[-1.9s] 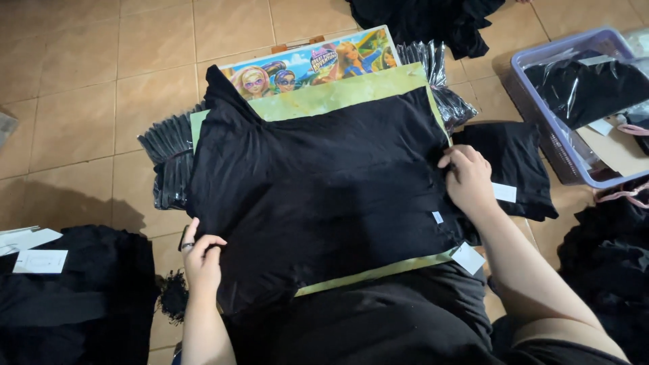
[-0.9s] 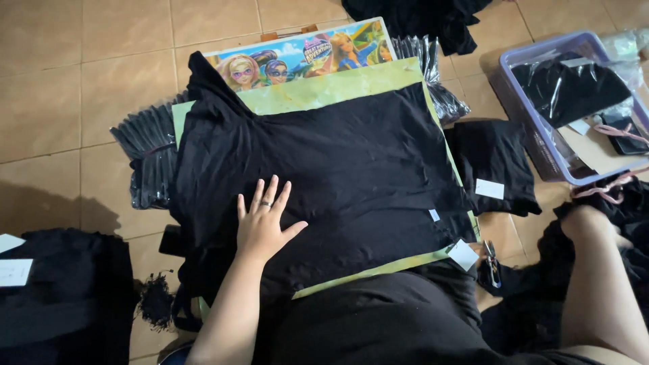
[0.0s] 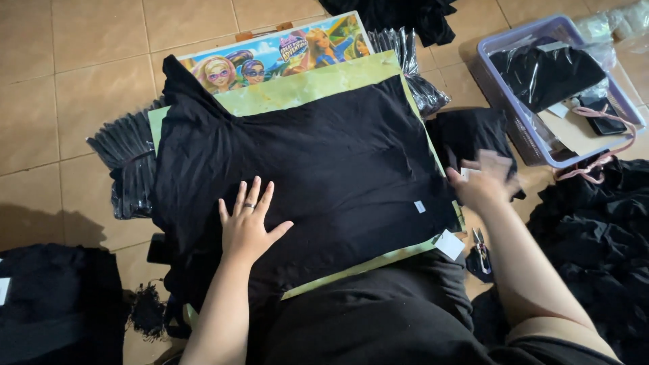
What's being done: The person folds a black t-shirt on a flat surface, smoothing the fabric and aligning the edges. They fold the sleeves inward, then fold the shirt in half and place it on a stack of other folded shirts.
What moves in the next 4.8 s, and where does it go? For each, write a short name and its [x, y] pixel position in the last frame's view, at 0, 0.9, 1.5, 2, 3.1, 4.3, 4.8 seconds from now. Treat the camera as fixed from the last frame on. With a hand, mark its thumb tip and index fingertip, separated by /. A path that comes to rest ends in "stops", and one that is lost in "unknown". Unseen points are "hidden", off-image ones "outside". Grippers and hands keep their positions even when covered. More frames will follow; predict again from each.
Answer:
black t-shirt with white tag: [304, 188] [304, 188] [305, 201] [313, 181] [306, 191] [309, 216] [301, 212]
left hand: [289, 224]/[272, 184] [288, 224]/[270, 187] [138, 190]/[136, 175] [174, 141]/[169, 156] [146, 136]/[149, 145] [197, 243]/[200, 238] [198, 243]/[196, 238]
right hand: [449, 173]/[465, 153] [391, 163]/[396, 132] [404, 102]/[402, 80] [391, 87]/[387, 79] [415, 82]/[404, 74] [332, 169]/[320, 146] [389, 128]/[402, 104]

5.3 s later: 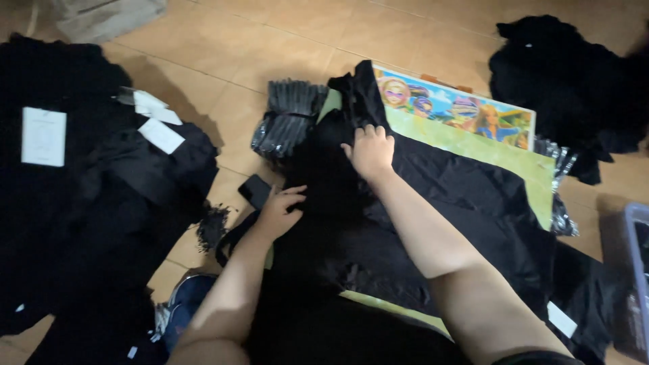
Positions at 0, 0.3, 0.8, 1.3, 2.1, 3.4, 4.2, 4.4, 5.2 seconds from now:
black t-shirt with white tag: [390, 243] [390, 237] [401, 251] [412, 248] [408, 250] [412, 253] [407, 254] [403, 251] [409, 249]
left hand: [299, 208]/[306, 199] [301, 204]/[308, 201] [300, 205]/[318, 195] [296, 169]/[312, 165] [282, 172]/[293, 176] [287, 196]/[298, 197] [293, 194]/[296, 191] [301, 177]/[307, 173] [391, 266]/[405, 214]
right hand: [348, 146]/[359, 137] [391, 118]/[389, 107] [569, 349]/[547, 322] unknown

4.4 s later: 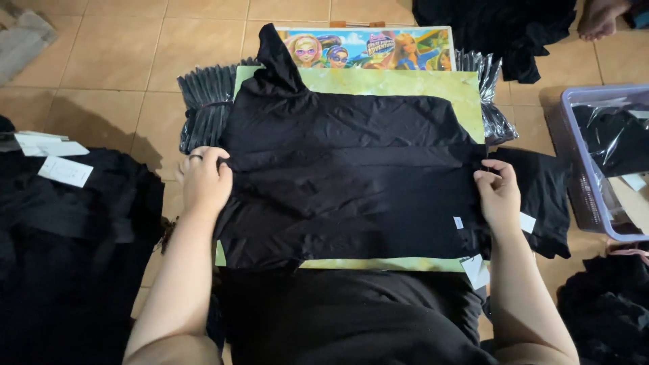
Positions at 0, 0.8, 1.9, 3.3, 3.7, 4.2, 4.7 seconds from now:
black t-shirt with white tag: [350, 208] [353, 204] [358, 199] [360, 201] [357, 202] [358, 203] [368, 205]
left hand: [228, 168]/[234, 162] [342, 225]/[342, 172] [341, 223]/[342, 170] [342, 223]/[342, 173] [341, 223]/[342, 173] [339, 224]/[341, 173] [352, 204]/[352, 165]
right hand: [480, 174]/[486, 165] [372, 186]/[369, 164] [477, 164]/[482, 155] [398, 202]/[411, 164] [416, 189]/[422, 157] [400, 188]/[413, 156] [442, 191]/[461, 168]

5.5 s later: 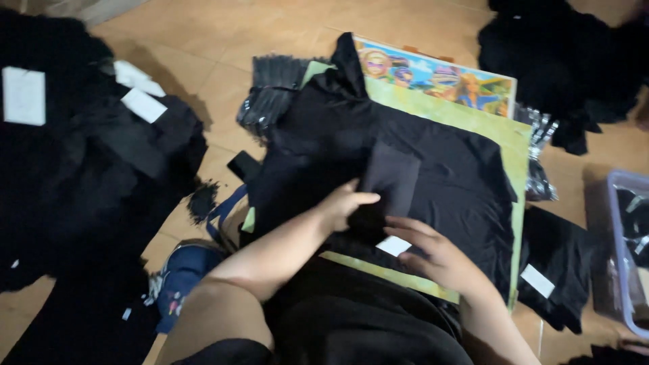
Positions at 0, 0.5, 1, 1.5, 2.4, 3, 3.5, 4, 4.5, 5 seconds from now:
black t-shirt with white tag: [377, 193] [314, 177] [310, 178] [384, 188] [390, 200] [388, 200] [365, 184] [325, 191] [340, 186] [364, 184]
left hand: [384, 196]/[375, 182] [278, 175]/[274, 152] [269, 163]/[269, 154] [334, 182]/[326, 165] [373, 200]/[361, 156] [365, 221]/[353, 173] [357, 168]/[352, 157] [334, 159]/[341, 156] [313, 156]/[329, 155] [291, 166]/[292, 152]
right hand: [398, 255]/[387, 231] [382, 231]/[371, 217] [346, 178]/[350, 172] [418, 189]/[426, 173] [417, 182]/[437, 160] [431, 215]/[458, 196] [364, 185]/[372, 149] [373, 184]/[406, 141] [390, 198]/[390, 185] [429, 185]/[429, 178]

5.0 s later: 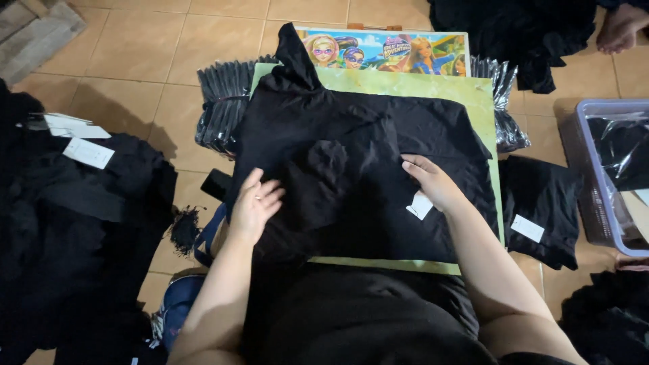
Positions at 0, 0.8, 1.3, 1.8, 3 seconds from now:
left hand: [261, 178]/[260, 162] [388, 202]/[393, 157] [378, 206]/[360, 148] [369, 212]/[353, 156] [368, 211]/[353, 157]
right hand: [404, 163]/[403, 155] [431, 240]/[423, 218] [379, 166]/[385, 152] [394, 190]/[408, 178] [381, 180]/[404, 165]

